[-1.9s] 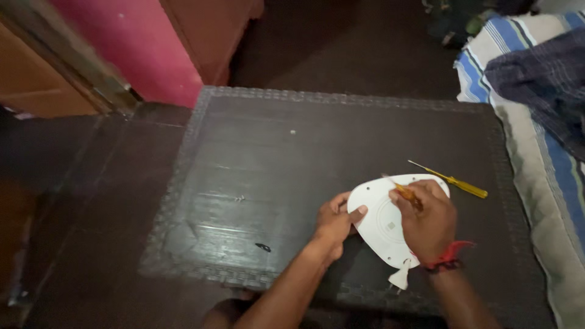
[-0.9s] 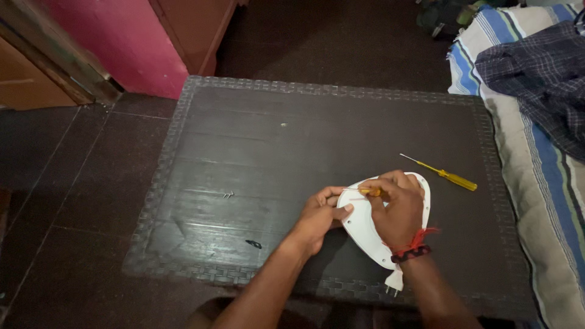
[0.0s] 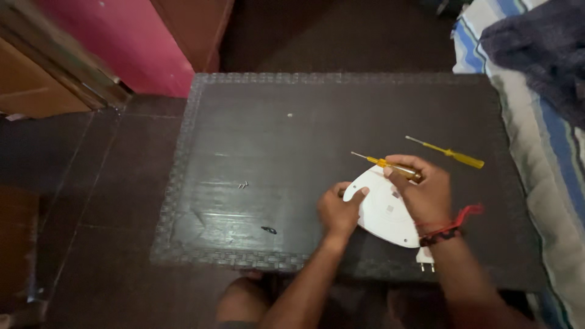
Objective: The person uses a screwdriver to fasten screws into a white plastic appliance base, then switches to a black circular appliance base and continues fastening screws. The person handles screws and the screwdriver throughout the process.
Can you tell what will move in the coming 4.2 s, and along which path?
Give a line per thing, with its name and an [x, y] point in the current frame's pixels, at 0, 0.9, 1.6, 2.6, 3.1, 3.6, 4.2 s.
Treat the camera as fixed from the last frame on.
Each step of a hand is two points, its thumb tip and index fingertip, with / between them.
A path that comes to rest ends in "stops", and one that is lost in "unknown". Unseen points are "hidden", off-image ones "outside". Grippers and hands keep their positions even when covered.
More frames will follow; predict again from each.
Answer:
white plastic extension reel with plug: [388, 206] [393, 197] [396, 192] [399, 184] stops
amber tester screwdriver: [386, 164] [380, 166] [376, 168] [363, 175] [372, 175] [380, 174] [370, 172]
left hand: [367, 190]/[356, 189] [372, 194]/[369, 180] [373, 194]/[370, 181] [370, 192]/[366, 182] [368, 193]/[368, 180] [369, 190]/[367, 179] [368, 192]/[363, 179]
right hand: [388, 172]/[389, 162] [377, 165]/[376, 139] [372, 170]/[372, 145] [364, 181]/[351, 158] [360, 183]/[360, 155] [363, 174]/[380, 167] [359, 175]/[373, 165]

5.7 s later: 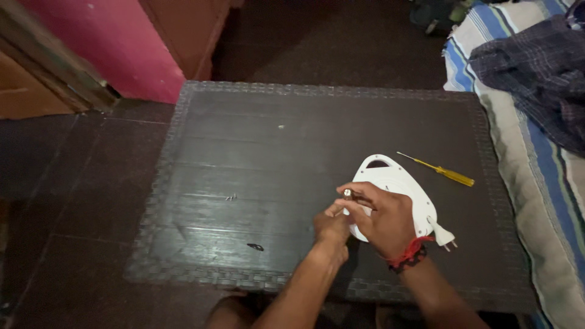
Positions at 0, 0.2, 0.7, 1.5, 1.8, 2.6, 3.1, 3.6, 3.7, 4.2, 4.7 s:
amber tester screwdriver: [348, 196] [362, 198] [351, 201] [351, 201] [356, 193] [362, 191] [372, 196] [360, 204] [358, 205] [353, 202] [366, 195]
left hand: [352, 212]/[353, 201] [359, 209]/[354, 199] [356, 209]/[353, 197] [355, 210]/[353, 198] [354, 211]/[353, 199] [361, 206]/[353, 192] [362, 207]/[353, 192] [356, 208]/[351, 194] [355, 207]/[353, 193] [355, 208]/[357, 192] [359, 209]/[362, 192]
right hand: [342, 203]/[344, 188] [343, 195]/[369, 195] [357, 204]/[344, 188] [358, 208]/[337, 184] [354, 196]/[351, 183] [360, 194]/[359, 171] [373, 200]/[369, 173] [362, 209]/[347, 191] [362, 213]/[343, 190] [353, 206]/[347, 195] [355, 194]/[368, 188]

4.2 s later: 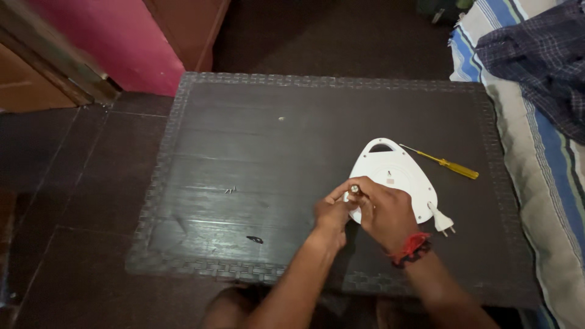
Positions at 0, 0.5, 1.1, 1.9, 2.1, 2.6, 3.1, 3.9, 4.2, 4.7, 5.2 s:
white plastic extension reel with plug: [390, 184] [395, 182] [382, 188] [382, 188] [382, 188] [382, 188] [382, 188] [382, 188] [384, 191] [374, 199] [369, 199]
amber tester screwdriver: [355, 191] [368, 183] [369, 180] [318, 177] [320, 173] [365, 179] [377, 189] [432, 185] [436, 186] [425, 179] [420, 176]
left hand: [357, 198]/[359, 182] [361, 199]/[364, 182] [283, 164]/[289, 161] [222, 189]/[222, 189] [221, 182]/[220, 185] [223, 187]/[225, 187] [311, 173]/[312, 175] [314, 175]/[326, 164] [340, 191]/[345, 178] [350, 189]/[350, 172] [342, 182]/[343, 169]
right hand: [354, 194]/[349, 184] [356, 183]/[370, 176] [376, 168]/[378, 193] [325, 165]/[328, 169] [330, 162]/[332, 166] [380, 160]/[371, 167] [362, 192]/[357, 191] [410, 185]/[413, 183] [412, 186]/[416, 186] [402, 177]/[401, 176] [399, 173]/[397, 171]

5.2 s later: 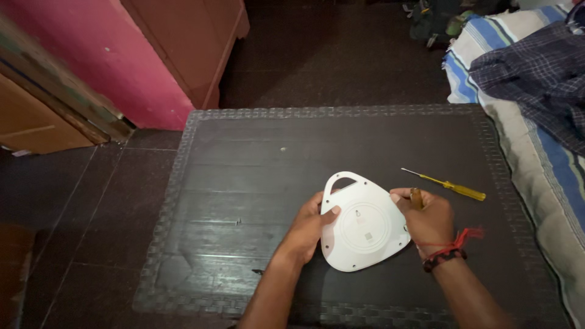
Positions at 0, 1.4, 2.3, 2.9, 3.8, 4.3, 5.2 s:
white plastic extension reel with plug: [364, 224] [346, 216] [346, 217] [348, 219] [339, 214] [342, 206] [360, 218]
amber tester screwdriver: [416, 198] [403, 215] [404, 212] [403, 204] [386, 218] [367, 216] [360, 198]
left hand: [340, 207]/[341, 194] [319, 199]/[316, 184] [318, 200]/[310, 182] [323, 219]/[306, 226] [324, 224]/[310, 200] [330, 224]/[315, 200] [340, 232]/[338, 210]
right hand: [395, 196]/[393, 194] [387, 226]/[388, 221] [387, 216]/[390, 213] [383, 204]/[391, 193] [369, 223]/[382, 214] [370, 194]/[367, 193] [362, 196]/[368, 166]

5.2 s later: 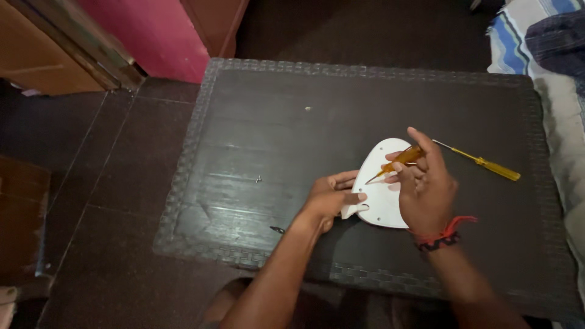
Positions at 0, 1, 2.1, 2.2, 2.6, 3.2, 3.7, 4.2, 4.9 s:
amber tester screwdriver: [395, 164] [368, 180] [372, 177] [377, 177] [361, 184] [357, 185] [362, 184] [367, 184] [370, 183]
left hand: [363, 198]/[362, 175] [358, 196]/[360, 175] [355, 192]/[359, 176] [358, 193]/[361, 175] [357, 192]/[361, 174] [355, 185]/[364, 176] [358, 192]/[359, 174] stops
right hand: [397, 162]/[410, 129] [370, 182]/[365, 152] [356, 177]/[373, 168] [356, 179]/[367, 156] [354, 190]/[355, 170] [352, 192]/[351, 172] [363, 192]/[346, 162] [361, 189]/[353, 158] [358, 189]/[361, 161]

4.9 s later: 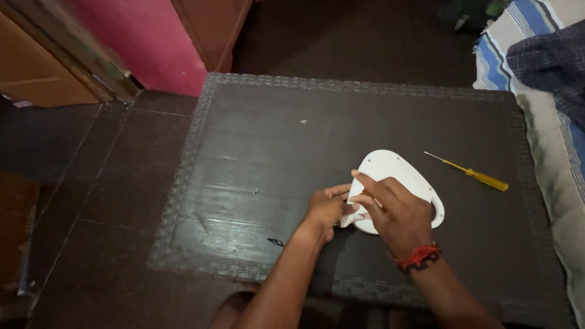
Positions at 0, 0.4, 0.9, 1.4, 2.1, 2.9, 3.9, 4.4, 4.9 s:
amber tester screwdriver: [366, 196] [358, 193] [360, 195] [368, 194] [359, 186] [387, 177] [374, 173] [382, 176] [378, 174]
left hand: [355, 206]/[358, 188] [354, 205]/[357, 187] [355, 210]/[355, 189] [349, 211]/[356, 190] [347, 198]/[357, 190] [358, 207]/[357, 197] [249, 190]/[246, 184] [246, 189]/[246, 187] [253, 189]/[251, 191]
right hand: [353, 201]/[357, 175] [354, 199]/[352, 182] [360, 198]/[351, 170] [349, 195]/[369, 188] [350, 192]/[363, 185] [395, 162]/[402, 172] [381, 165]/[382, 168] [392, 169]/[393, 171] [386, 168]/[387, 171]

